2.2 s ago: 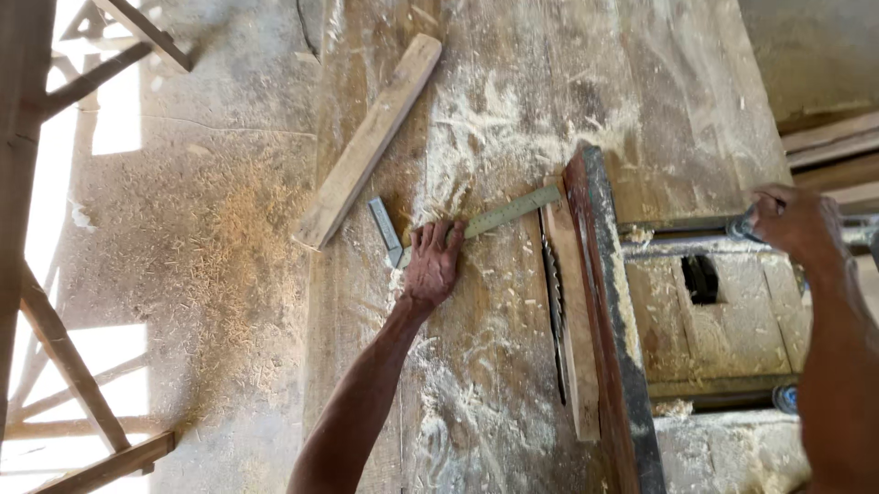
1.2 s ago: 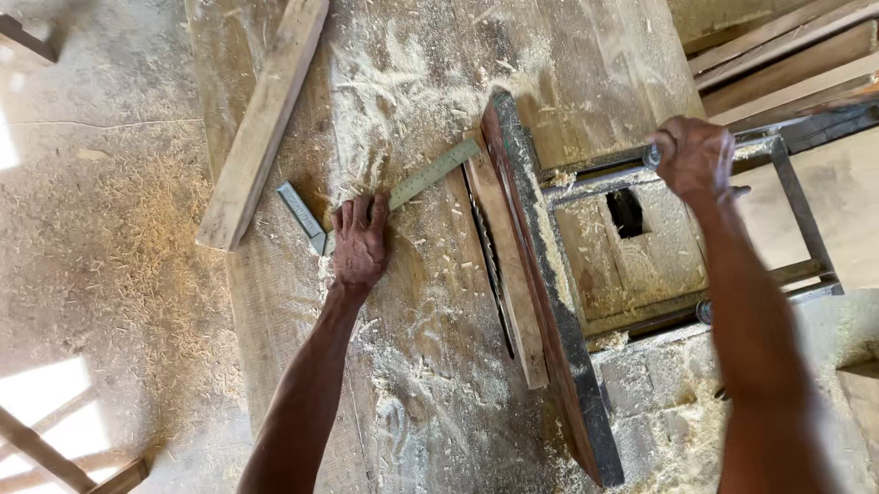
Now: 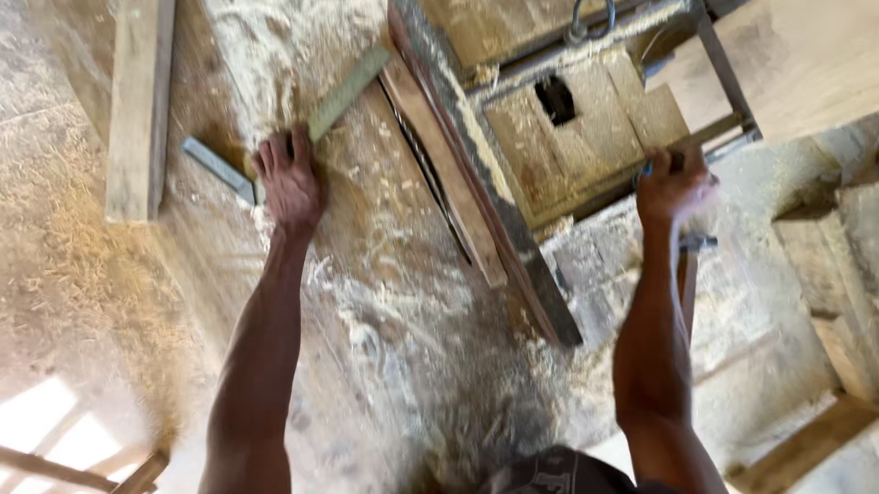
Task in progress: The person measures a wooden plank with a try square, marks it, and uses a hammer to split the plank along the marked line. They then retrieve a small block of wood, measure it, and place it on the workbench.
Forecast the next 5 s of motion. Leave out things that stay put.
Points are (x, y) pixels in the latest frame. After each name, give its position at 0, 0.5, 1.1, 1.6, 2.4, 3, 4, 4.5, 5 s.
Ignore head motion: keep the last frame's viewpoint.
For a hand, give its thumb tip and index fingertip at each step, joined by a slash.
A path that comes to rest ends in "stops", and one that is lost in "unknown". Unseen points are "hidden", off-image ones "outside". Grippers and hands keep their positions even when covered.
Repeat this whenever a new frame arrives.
metal try square: (310, 132) (434, 347) (594, 454) (645, 400) (664, 434) (446, 430) (377, 283) stops
pale wooden plank: (140, 75) (140, 75) (147, 41) (202, 176) (374, 238) (399, 259) (394, 229) (393, 222) (390, 221)
left hand: (306, 152)/(300, 128) (395, 366)/(414, 345) (194, 175)/(138, 145) (251, 271)/(257, 262) (401, 325)/(395, 299) (430, 436)/(432, 421) (374, 296)/(361, 285) stops
right hand: (660, 150)/(664, 159) (537, 386)/(552, 350) (606, 457)/(613, 451) (632, 412)/(640, 418) (648, 454)/(655, 448) (463, 424)/(461, 409) (432, 323)/(458, 304) (427, 319)/(455, 300) (423, 321)/(454, 303)

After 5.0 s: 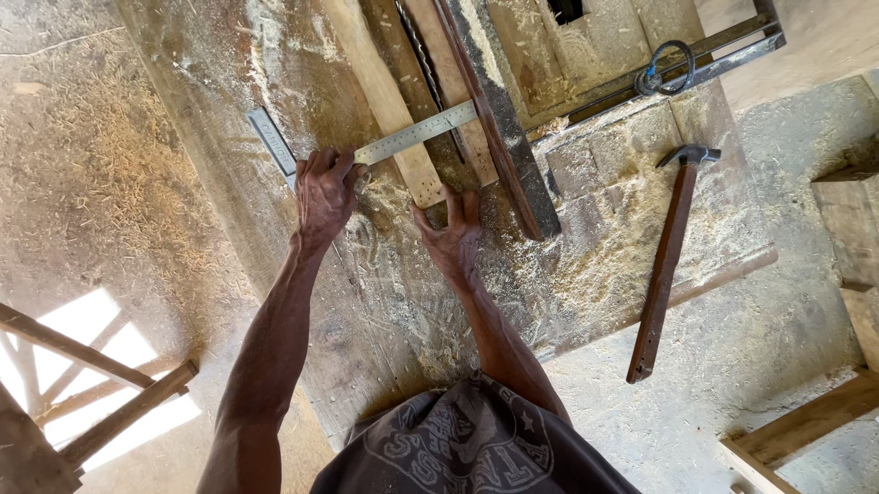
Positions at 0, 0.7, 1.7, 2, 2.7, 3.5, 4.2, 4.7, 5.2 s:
metal try square: (368, 154) (369, 153) (369, 151) (370, 154) (369, 151) (371, 151) (370, 151) (323, 74) (369, 158)
left hand: (364, 166)/(354, 158) (363, 162)/(356, 153) (365, 165)/(358, 153) (364, 162)/(357, 152) (365, 160)/(356, 153) (364, 164)/(356, 152) (363, 162)/(355, 149) (318, 83)/(310, 78) (363, 167)/(356, 160)

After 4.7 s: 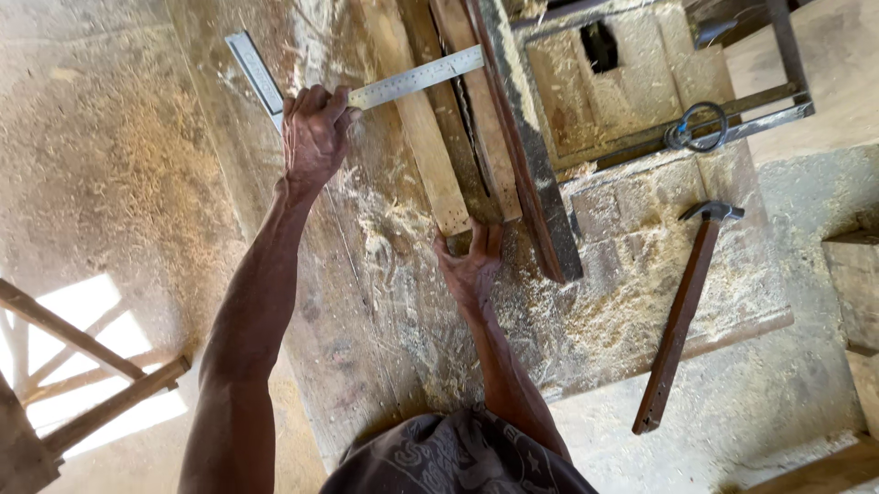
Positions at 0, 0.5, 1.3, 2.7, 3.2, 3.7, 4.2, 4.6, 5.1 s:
metal try square: (363, 97) (397, 182) (397, 175) (358, 59) (357, 57) (358, 56) (359, 60) (368, 127) (391, 161)
pale wooden plank: (418, 121) (420, 127) (421, 123) (410, 94) (409, 93) (410, 89) (412, 92) (418, 110) (423, 124)
left hand: (357, 105)/(349, 99) (390, 189)/(384, 181) (392, 187)/(386, 175) (353, 64)/(346, 57) (353, 65)/(348, 57) (354, 65)/(347, 61) (353, 64)/(347, 56) (363, 129)/(356, 126) (388, 169)/(381, 159)

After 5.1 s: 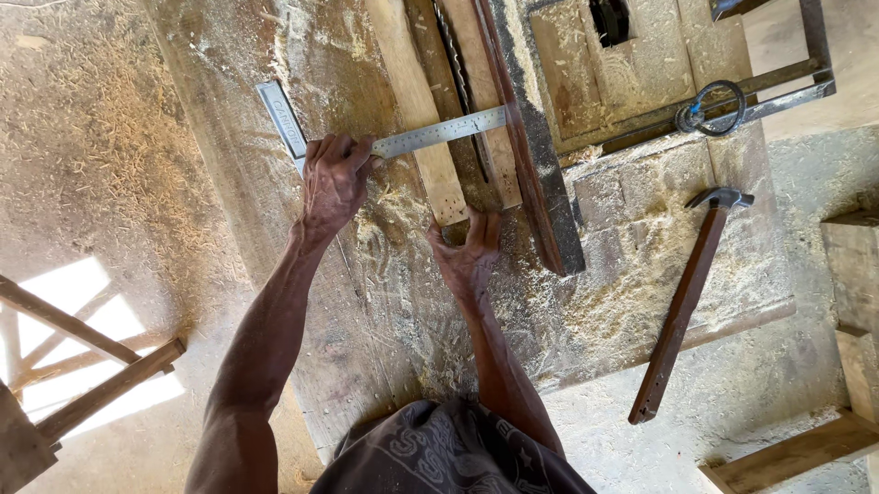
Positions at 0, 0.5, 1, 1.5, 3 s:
metal try square: (383, 147) (383, 147) (353, 67) (346, 25) (295, 14)
pale wooden plank: (418, 107) (417, 109) (410, 87) (407, 74) (412, 90)
left hand: (380, 156)/(372, 145) (377, 155)/(372, 142) (349, 86)/(341, 76) (339, 32)/(330, 24) (427, 63)/(379, 37)
right hand: (435, 216)/(466, 206) (434, 217)/(466, 207) (434, 222)/(467, 210) (439, 220)/(467, 206) (442, 243)/(476, 221)

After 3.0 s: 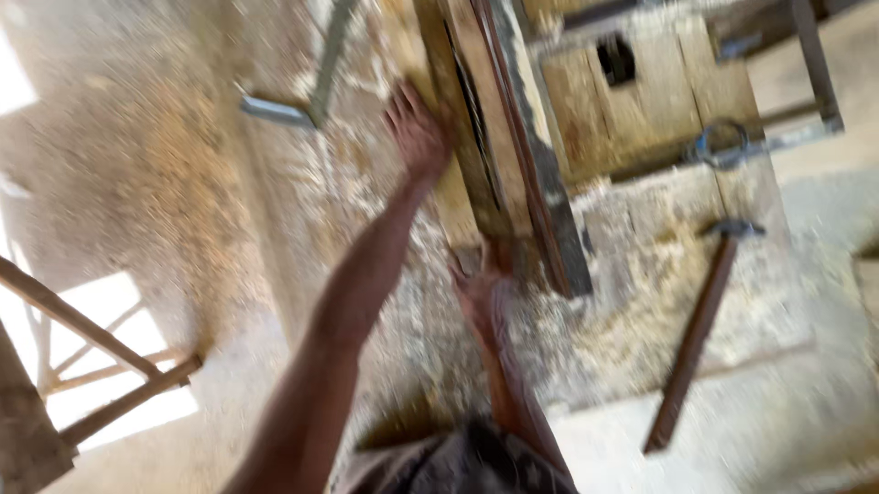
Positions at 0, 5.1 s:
pale wooden plank: (431, 126) (441, 168)
claw hammer with wooden handle: (694, 336) (546, 167)
left hand: (446, 103)/(403, 81) (443, 120)/(427, 113)
right hand: (455, 267)/(489, 247) (562, 165)/(537, 152)

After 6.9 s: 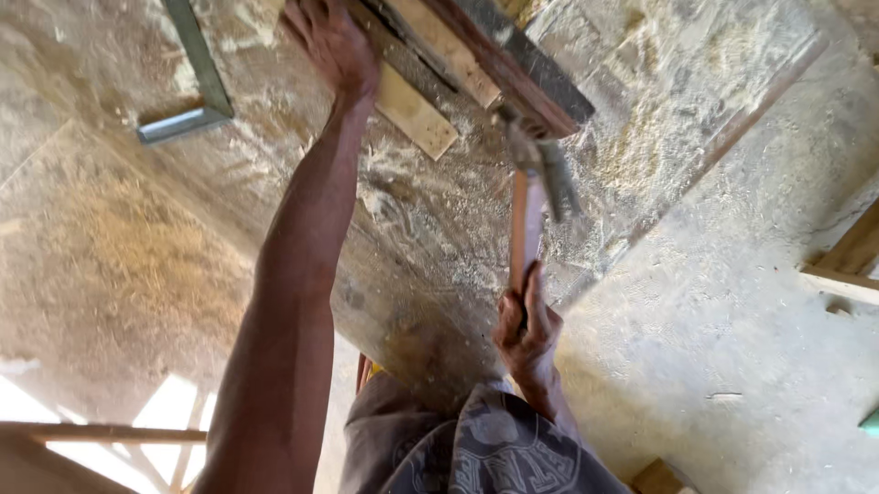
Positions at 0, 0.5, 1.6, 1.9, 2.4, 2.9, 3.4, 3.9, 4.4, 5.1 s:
pale wooden plank: (371, 71) (368, 85) (299, 22) (288, 5) outside (295, 24) (312, 32) (304, 36) (293, 21) (270, 1)
claw hammer with wooden handle: (523, 261) (489, 234) (347, 103) outside outside (262, 169) (169, 243) (91, 162) outside outside
left hand: (333, 15)/outside (339, 29)/outside (353, 35)/(352, 31) (339, 23)/(338, 14) (332, 16)/(328, 2) (334, 28)/(325, 13) (354, 76)/(349, 19) (243, 18)/outside outside outside
right hand: (517, 291)/(541, 262) (487, 264)/(497, 226) (355, 140)/(364, 89) (259, 5)/outside outside (289, 177)/(249, 184) (150, 252)/(194, 202) (61, 183)/(117, 156) (4, 13)/outside outside

